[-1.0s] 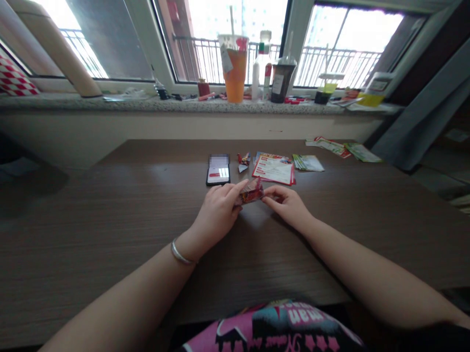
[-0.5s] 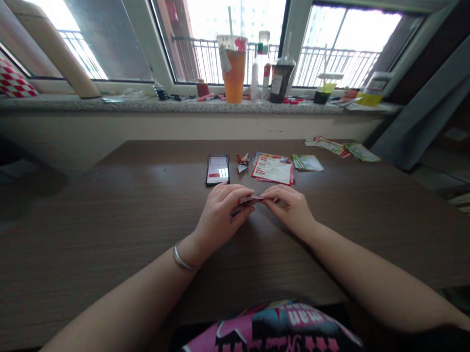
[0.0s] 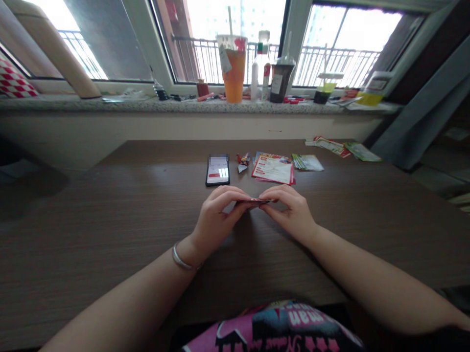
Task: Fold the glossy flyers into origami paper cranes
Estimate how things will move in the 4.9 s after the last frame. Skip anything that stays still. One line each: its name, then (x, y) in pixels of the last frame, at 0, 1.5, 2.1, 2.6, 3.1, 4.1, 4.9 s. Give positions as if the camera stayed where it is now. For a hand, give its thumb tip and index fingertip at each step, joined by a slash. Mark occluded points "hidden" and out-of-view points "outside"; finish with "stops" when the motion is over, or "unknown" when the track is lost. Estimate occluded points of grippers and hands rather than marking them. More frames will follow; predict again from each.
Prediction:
left hand: (251, 204)/(252, 203) (251, 208)/(253, 207) (253, 211)/(254, 212) (251, 211)/(249, 213) stops
right hand: (262, 206)/(259, 202) (264, 207)/(260, 208) (262, 210)/(257, 212) (260, 210)/(256, 212) (263, 207)/(260, 208) (268, 201)/(265, 203) (263, 204)/(260, 207)

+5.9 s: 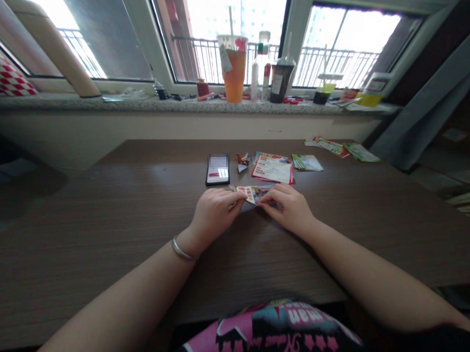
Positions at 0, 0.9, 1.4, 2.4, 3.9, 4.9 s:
partly folded glossy flyer: (251, 195) (249, 183) (251, 199) (250, 201) (245, 200) (245, 199)
left hand: (242, 200)/(245, 199) (238, 199)/(242, 185) (242, 203)/(246, 204) (249, 222)/(255, 219) (249, 228)/(261, 227) (248, 226)/(262, 219)
right hand: (262, 204)/(262, 204) (270, 195)/(268, 194) (264, 212)/(263, 214) (261, 210)/(260, 210) (264, 196)/(263, 192) (266, 197)/(264, 198)

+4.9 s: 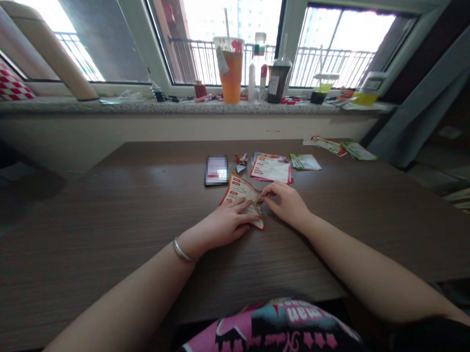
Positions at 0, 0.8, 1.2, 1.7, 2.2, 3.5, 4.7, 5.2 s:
partly folded glossy flyer: (244, 199) (249, 201) (251, 207) (250, 208) (250, 208) (243, 202) (244, 195) (248, 200)
left hand: (247, 227)/(261, 219) (245, 222)/(258, 194) (249, 226)/(254, 188) (251, 222)/(255, 187) (251, 223)/(256, 189) (252, 207)/(248, 202) (250, 207)/(252, 204) (248, 203)/(248, 203)
right hand: (264, 198)/(263, 198) (265, 193)/(271, 186) (261, 201)/(263, 192) (260, 205)/(260, 198) (262, 203)/(260, 201) (256, 207)/(258, 208) (256, 207)/(253, 205) (257, 205)/(254, 203)

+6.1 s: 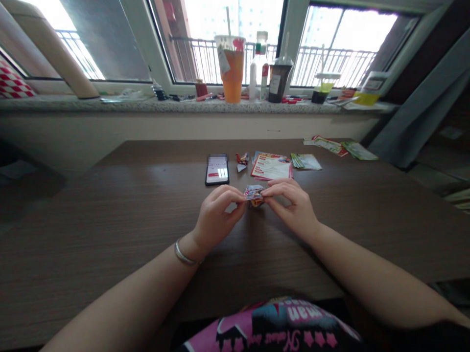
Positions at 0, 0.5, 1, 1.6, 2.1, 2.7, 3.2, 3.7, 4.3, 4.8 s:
partly folded glossy flyer: (254, 195) (255, 194) (255, 196) (256, 192) (257, 193) (255, 190) (255, 188) (259, 186) (258, 182) (251, 187)
left hand: (245, 202)/(245, 204) (244, 204)/(245, 206) (251, 205)/(252, 206) (252, 206)/(253, 207) (253, 208)/(254, 210) (251, 205)/(250, 209) (253, 205)/(250, 207) (236, 192)/(237, 192) stops
right hand: (266, 199)/(263, 197) (269, 197)/(265, 198) (266, 200)/(262, 198) (264, 206)/(259, 206) (262, 206)/(260, 209) (270, 200)/(268, 202) (267, 200)/(263, 202) (276, 190)/(272, 191) (273, 191)/(273, 192) (268, 196)/(267, 196)

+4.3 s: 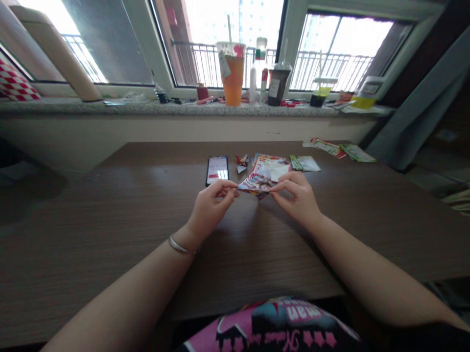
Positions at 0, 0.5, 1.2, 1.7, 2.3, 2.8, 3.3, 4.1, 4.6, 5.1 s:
partly folded glossy flyer: (258, 183) (251, 187) (250, 202) (252, 196) (251, 196) (247, 196) (246, 199) stops
left hand: (235, 191)/(237, 189) (236, 191)/(235, 191) (239, 197)/(242, 193) (246, 207)/(249, 207) (248, 219)/(250, 217) (245, 222)/(253, 222) (245, 224)/(257, 223) (248, 228)/(265, 223) (251, 228)/(265, 225) (249, 227)/(262, 218)
right hand: (272, 191)/(271, 192) (267, 196)/(266, 196) (262, 206)/(261, 203) (263, 208)/(264, 209) (264, 214)/(263, 214) (263, 208)/(262, 208) (262, 204)/(261, 204) (265, 194)/(265, 191) (266, 196)/(265, 196) (267, 197)/(265, 197)

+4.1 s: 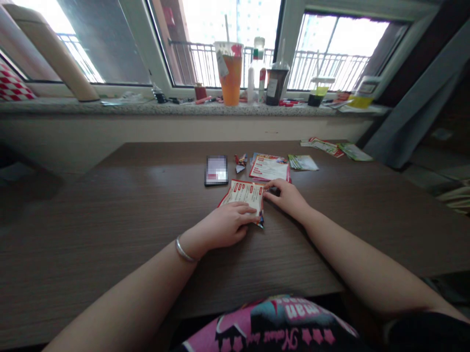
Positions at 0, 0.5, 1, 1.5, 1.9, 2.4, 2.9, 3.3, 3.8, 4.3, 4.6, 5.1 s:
partly folded glossy flyer: (245, 200) (245, 200) (246, 200) (248, 202) (250, 197) (252, 206) (251, 207) (251, 208) (249, 200) (247, 200) stops
left hand: (246, 227)/(263, 222) (249, 227)/(263, 224) (247, 226)/(260, 217) (248, 224)/(256, 211) (246, 222)/(258, 204) (250, 226)/(253, 187) (252, 229)/(251, 181) (251, 233)/(253, 183) (250, 215)/(242, 172) (250, 210)/(242, 175) (251, 209)/(251, 191) (251, 208)/(251, 205)
right hand: (263, 193)/(263, 191) (264, 195)/(263, 196) (265, 196)/(263, 197) (264, 200)/(262, 202) (266, 192)/(269, 189) (263, 197)/(266, 187) (260, 204)/(259, 196) (260, 202)/(264, 195) (260, 200)/(263, 196) (258, 205)/(253, 197) (257, 205)/(253, 202) (255, 206)/(257, 207)

